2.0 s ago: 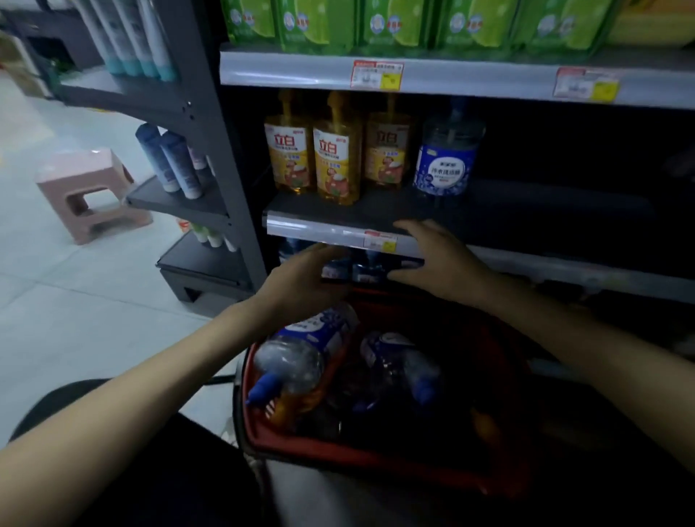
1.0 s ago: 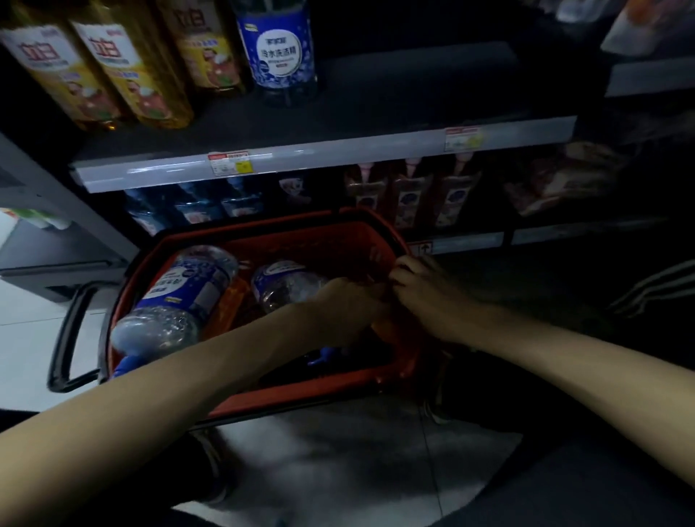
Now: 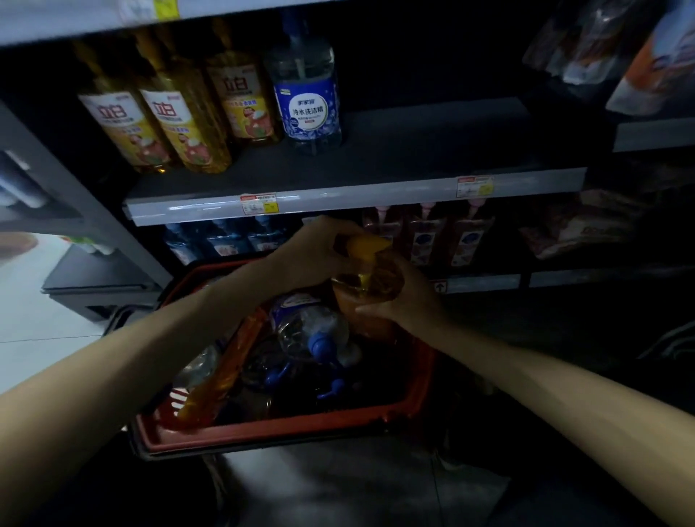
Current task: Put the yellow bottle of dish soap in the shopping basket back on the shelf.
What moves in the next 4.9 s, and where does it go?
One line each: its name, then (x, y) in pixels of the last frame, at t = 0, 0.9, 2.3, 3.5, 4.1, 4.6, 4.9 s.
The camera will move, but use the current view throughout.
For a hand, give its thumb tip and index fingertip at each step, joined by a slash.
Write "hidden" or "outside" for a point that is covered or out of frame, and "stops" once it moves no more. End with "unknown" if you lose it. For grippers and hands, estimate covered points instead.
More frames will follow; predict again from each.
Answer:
yellow dish soap pump bottle: (367, 296) (213, 248) (128, 250) (268, 124) (262, 120) (258, 114) (264, 132)
left hand: (368, 266)/(370, 244) (144, 258)/(143, 213) (93, 259)/(114, 243) (236, 133)/(215, 120) (229, 116)/(220, 95) (238, 140)/(227, 121) (214, 169)/(206, 144)
right hand: (358, 312)/(373, 258) (151, 253)/(182, 183) (147, 233)/(115, 208) (235, 169)/(265, 121) (250, 139)/(271, 110) (248, 143)/(269, 116) (241, 160)/(257, 122)

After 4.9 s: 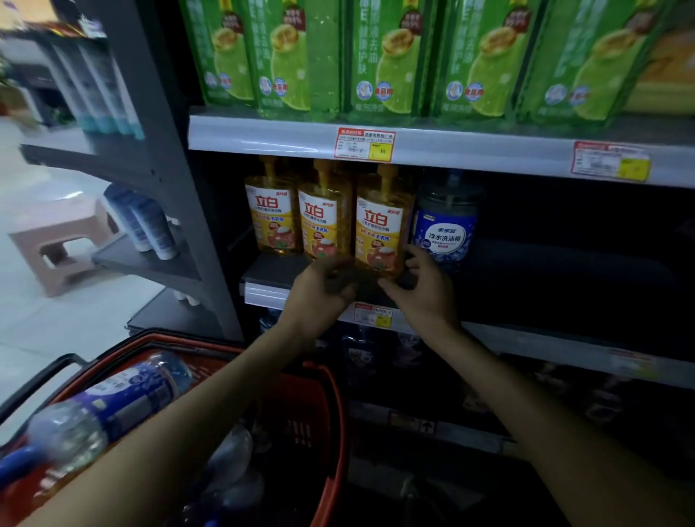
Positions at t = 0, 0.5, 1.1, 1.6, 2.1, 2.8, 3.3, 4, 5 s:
yellow dish soap pump bottle: (71, 478) (71, 478) (71, 478) (71, 478) (75, 479) (101, 472) (70, 452) outside (200, 357)
clear dish soap bottle with blue label: (109, 407) (109, 407) (112, 412) (125, 405) (141, 426) (124, 433) (116, 435) (128, 412) (128, 412)
left hand: (354, 284)/(350, 256) (190, 372)/(198, 340) (56, 415)/(47, 411) (6, 420)/(9, 458) (39, 468)/(60, 452) (92, 475)/(80, 447) (46, 468)/(23, 455) (7, 351)/outside (169, 305)/(197, 306)
right hand: (380, 280)/(404, 245) (249, 367)/(248, 314) (111, 441)/(90, 378) (109, 462)/(80, 405) (163, 471)/(85, 443) (157, 467)/(81, 442) (129, 420)/(124, 405) outside/(24, 373) (178, 331)/(191, 297)

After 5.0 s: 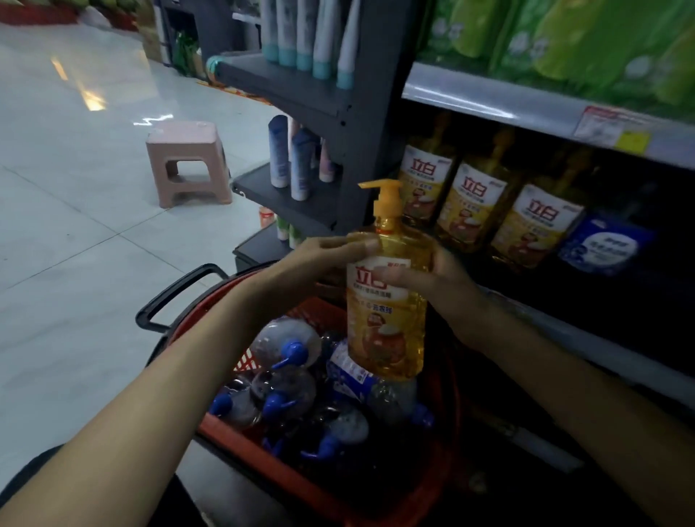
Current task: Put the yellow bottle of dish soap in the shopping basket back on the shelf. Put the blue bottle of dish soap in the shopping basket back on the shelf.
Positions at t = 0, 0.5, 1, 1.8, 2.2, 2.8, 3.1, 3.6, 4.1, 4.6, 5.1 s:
yellow dish soap pump bottle: (388, 302) (405, 279) (424, 227) (428, 198) (426, 195) (420, 193) (423, 195) stops
red shopping basket: (315, 397) (315, 397) (315, 397) (315, 397) (315, 397) (315, 397) (315, 397) (315, 397) (315, 395) (319, 398) (373, 410)
left hand: (374, 247)/(377, 254) (435, 278)/(405, 244) (459, 227)/(426, 194) (440, 200)/(412, 169) (424, 197)/(408, 178) (408, 213)/(405, 183) (411, 231)/(404, 203) (389, 326)/(381, 269) (316, 407)/(305, 367) (334, 459)/(324, 432) (410, 472)/(405, 435)
right hand: (377, 273)/(381, 244) (422, 278)/(427, 242) (393, 272)/(441, 228) (409, 223)/(443, 204) (406, 216)/(439, 202) (409, 224)/(435, 207) (426, 244)/(443, 222) (423, 339)/(449, 279) (411, 469)/(402, 446) (423, 471)/(433, 473) (499, 490)/(515, 495)

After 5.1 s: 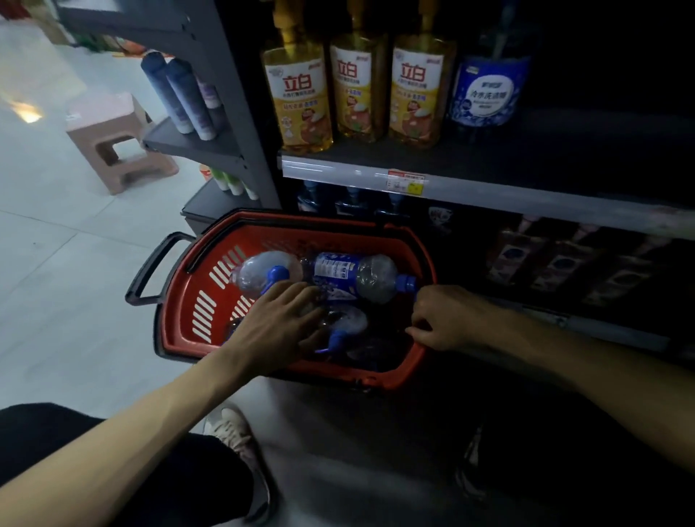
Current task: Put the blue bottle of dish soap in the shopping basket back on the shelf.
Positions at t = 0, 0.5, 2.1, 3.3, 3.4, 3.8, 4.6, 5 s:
clear dish soap bottle with blue label: (266, 274) hidden (425, 262) (634, 248) (654, 236) outside (616, 74) (588, 65)
red shopping basket: (299, 299) (378, 311) (416, 327) stops
left hand: (322, 330)/(322, 308) (392, 335)/(423, 272) (445, 291)/(416, 244) (673, 191)/(607, 152) (674, 176)/(613, 148) (638, 160)/(611, 123) (589, 113)/(576, 82) (586, 107)/(554, 77)
right hand: (403, 327)/(425, 331) (521, 354)/(552, 363) (510, 335)/(500, 300) unknown

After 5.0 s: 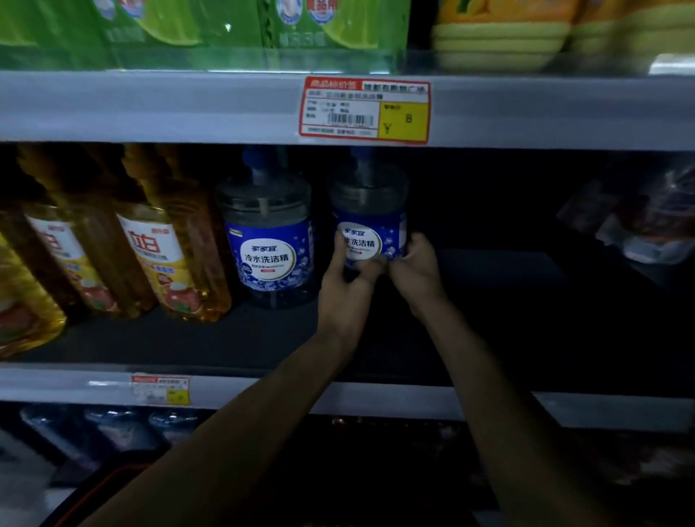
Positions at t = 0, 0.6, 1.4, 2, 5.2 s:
clear dish soap bottle with blue label: outside outside outside outside (284, 448)
left hand: (384, 266)/(349, 229) (381, 254)/(345, 231) (373, 323)/(354, 277) (277, 495)/(274, 355) outside/(228, 341)
right hand: (370, 261)/(384, 240) (370, 252)/(380, 228) (381, 308)/(394, 261) (395, 485)/(423, 349) outside

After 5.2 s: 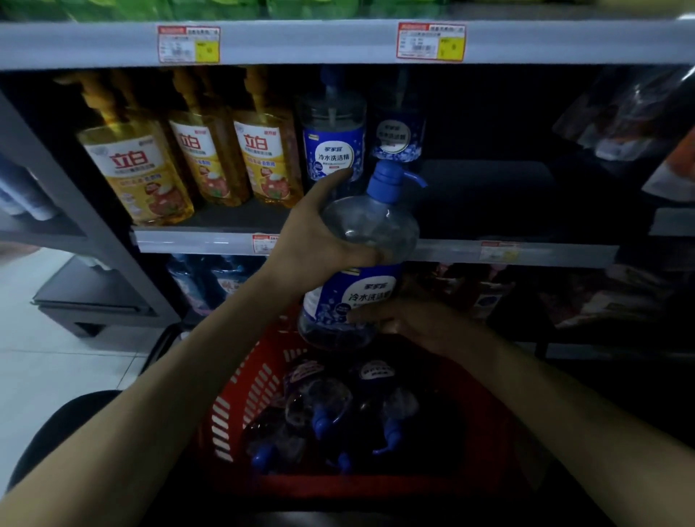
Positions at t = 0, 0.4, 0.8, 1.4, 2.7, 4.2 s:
clear dish soap bottle with blue label: (358, 266) (371, 248) (400, 181) (411, 155) (402, 142) (392, 154)
left hand: (381, 266)/(352, 176) (382, 242)/(355, 192) (400, 215)/(374, 176) (413, 192)/(383, 161) (402, 175)/(380, 156) (334, 391)/(336, 343)
right hand: (352, 322)/(348, 285) (356, 298)/(356, 258) (381, 231)/(416, 183) (397, 198)/(426, 158) (403, 194)/(430, 150) (405, 422)/(397, 357)

